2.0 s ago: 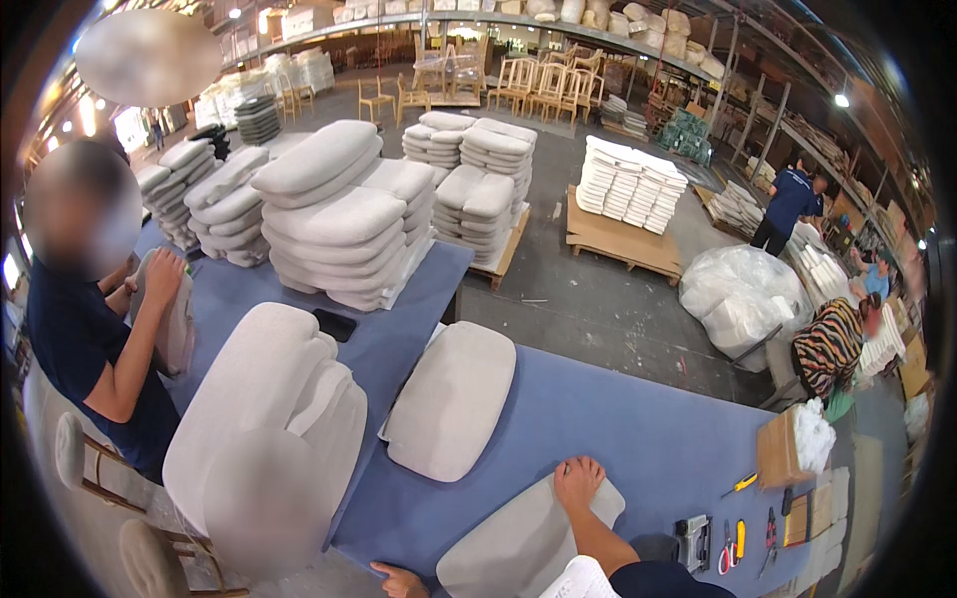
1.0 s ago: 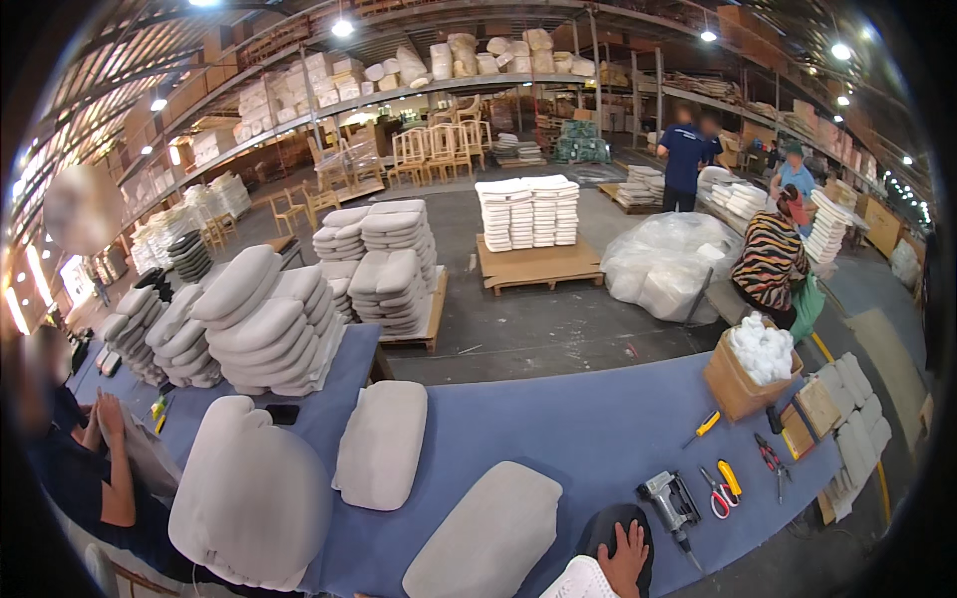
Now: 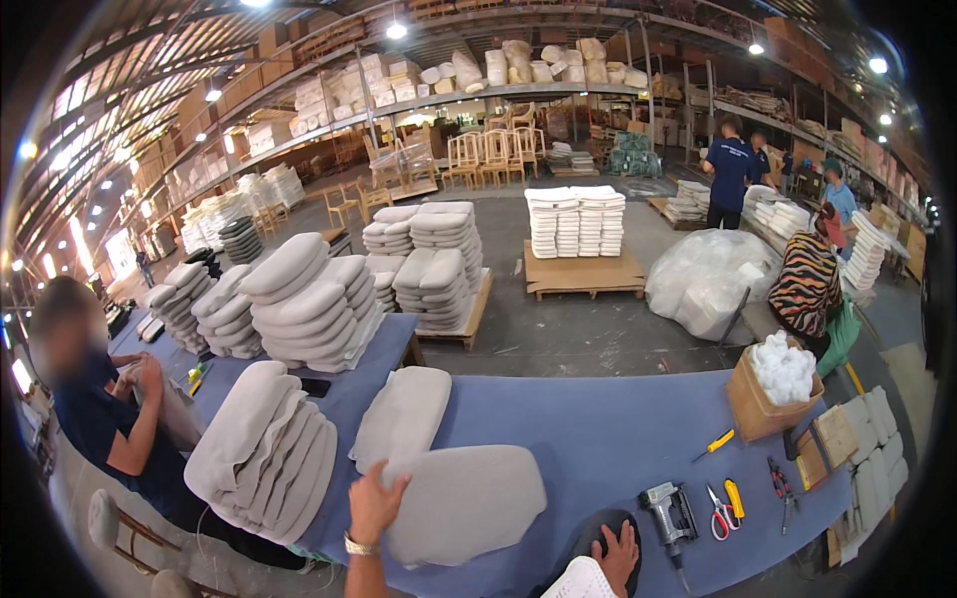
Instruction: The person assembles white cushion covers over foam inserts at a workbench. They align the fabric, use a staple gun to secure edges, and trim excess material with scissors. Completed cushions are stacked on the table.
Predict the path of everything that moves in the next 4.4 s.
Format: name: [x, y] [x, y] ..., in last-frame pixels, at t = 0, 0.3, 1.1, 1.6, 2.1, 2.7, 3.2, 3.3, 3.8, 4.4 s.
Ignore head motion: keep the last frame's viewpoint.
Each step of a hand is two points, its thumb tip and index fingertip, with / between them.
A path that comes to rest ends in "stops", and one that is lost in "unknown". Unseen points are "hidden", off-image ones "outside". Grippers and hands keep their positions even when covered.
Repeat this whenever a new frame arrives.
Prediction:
light gray fabric-covered cushion: [461, 504] [438, 487] [476, 466] [494, 466] [485, 464] stops
left hand: [409, 479]/[385, 465] [463, 422]/[458, 405] [544, 406]/[545, 389] [581, 409]/[583, 390] [562, 403]/[566, 385] [558, 404]/[560, 386] [557, 405]/[559, 386] [557, 405]/[560, 386] [556, 401]/[562, 382] [534, 393]/[548, 376]

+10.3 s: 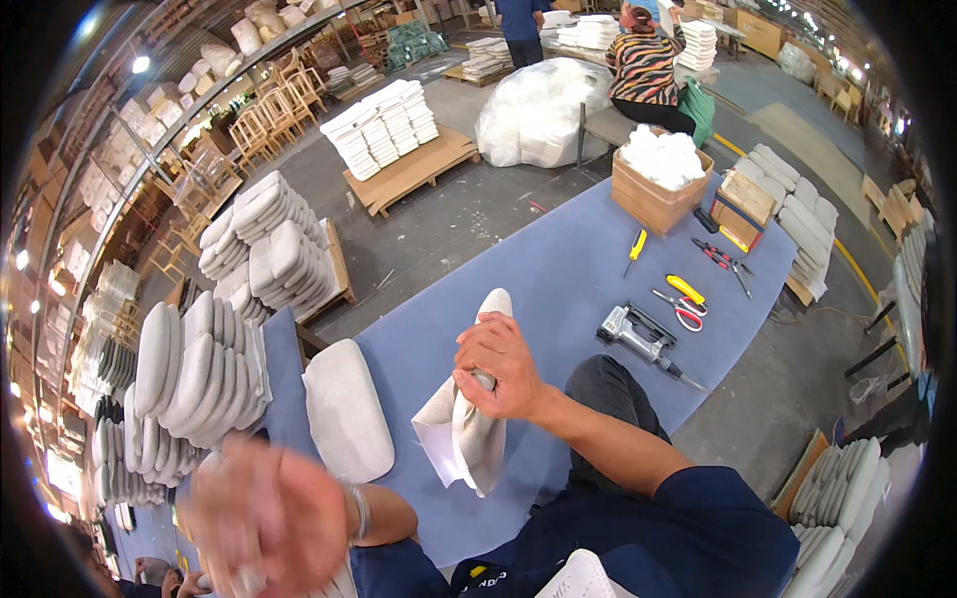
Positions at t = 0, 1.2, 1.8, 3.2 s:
light gray fabric-covered cushion: [477, 407] [499, 410] [485, 415] [432, 447]
right hand: [458, 374]/[467, 372] [491, 390]/[497, 392] [494, 392]/[498, 394] [410, 401]/[415, 398]

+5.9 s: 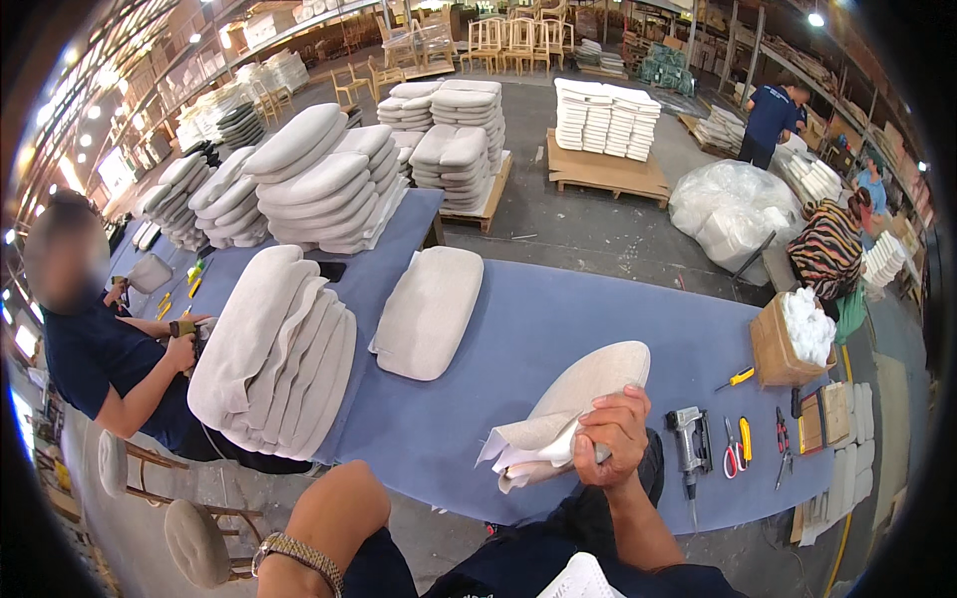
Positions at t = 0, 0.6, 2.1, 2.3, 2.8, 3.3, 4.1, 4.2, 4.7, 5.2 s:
light gray fabric-covered cushion: [571, 416] hidden [543, 421] [540, 422] [568, 412] [594, 419] [556, 382] [561, 383] [537, 395] [504, 447]

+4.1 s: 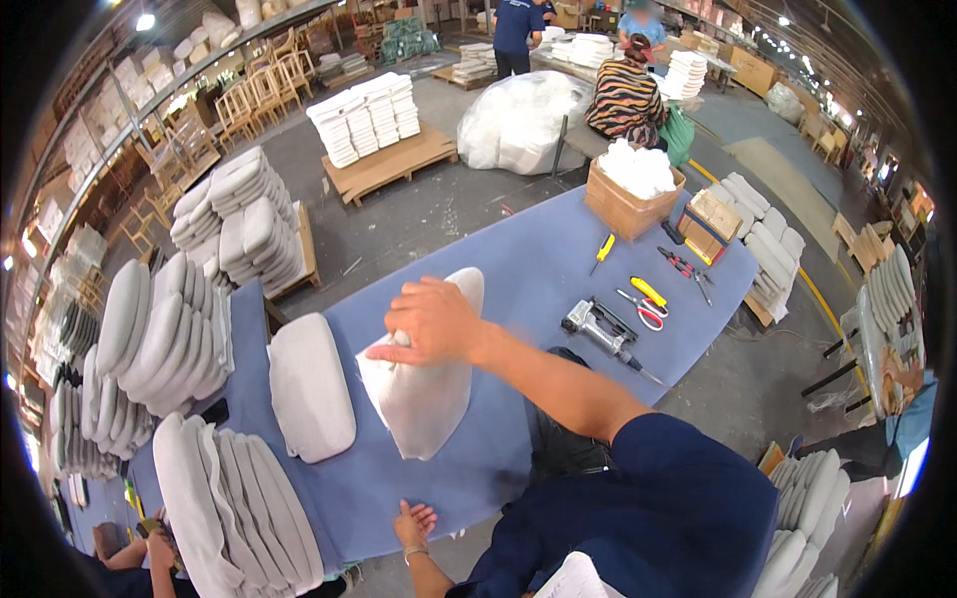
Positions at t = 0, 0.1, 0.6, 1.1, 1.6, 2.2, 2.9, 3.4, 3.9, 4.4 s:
light gray fabric-covered cushion: [426, 377] [429, 375] [434, 392] [441, 453] [480, 461] [488, 466] [484, 464] [484, 451] [463, 422] [476, 368]
left hand: [400, 498]/[423, 505] [398, 498]/[422, 506] [448, 471]/[422, 460] [460, 545]/[422, 528] [506, 542]/[474, 533] [499, 418]/[482, 389] [511, 420]/[481, 377] [504, 416]/[479, 381] [458, 393]/[431, 363] [455, 341]/[442, 305]
right hand: [375, 354]/[407, 333] [377, 355]/[410, 336] [398, 405]/[433, 385] [458, 349]/[460, 366] [489, 431]/[496, 380] [511, 402]/[515, 393] [509, 397]/[515, 400] [504, 398]/[512, 397] [461, 377]/[468, 382] [479, 353]/[479, 355]

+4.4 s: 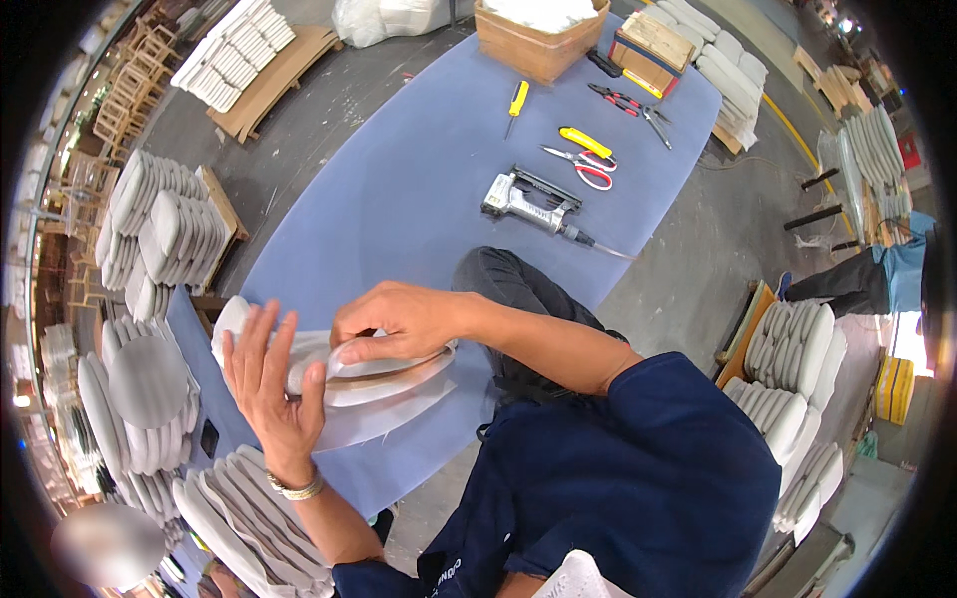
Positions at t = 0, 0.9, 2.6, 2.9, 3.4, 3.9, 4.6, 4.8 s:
light gray fabric-covered cushion: [351, 371] [333, 398] [350, 438] [345, 437] [341, 439] [339, 434] stops
red and white handled scissors: [585, 166] [588, 166] [375, 440] [368, 439] [363, 444] [360, 432] [348, 436] [349, 435]
left hand: [310, 357]/[281, 317] [316, 438]/[254, 382] [304, 429]/[308, 443] [301, 428]/[305, 442] [299, 423]/[303, 438] [296, 417]/[299, 431] [278, 411]/[282, 425] [279, 411]/[284, 425]
right hand: [349, 350]/[357, 339] [587, 166]/[585, 152] [415, 459]/[390, 418] [409, 460]/[383, 419] [409, 466]/[384, 420] [391, 450]/[379, 411] [385, 460]/[373, 415] [385, 459]/[375, 414]

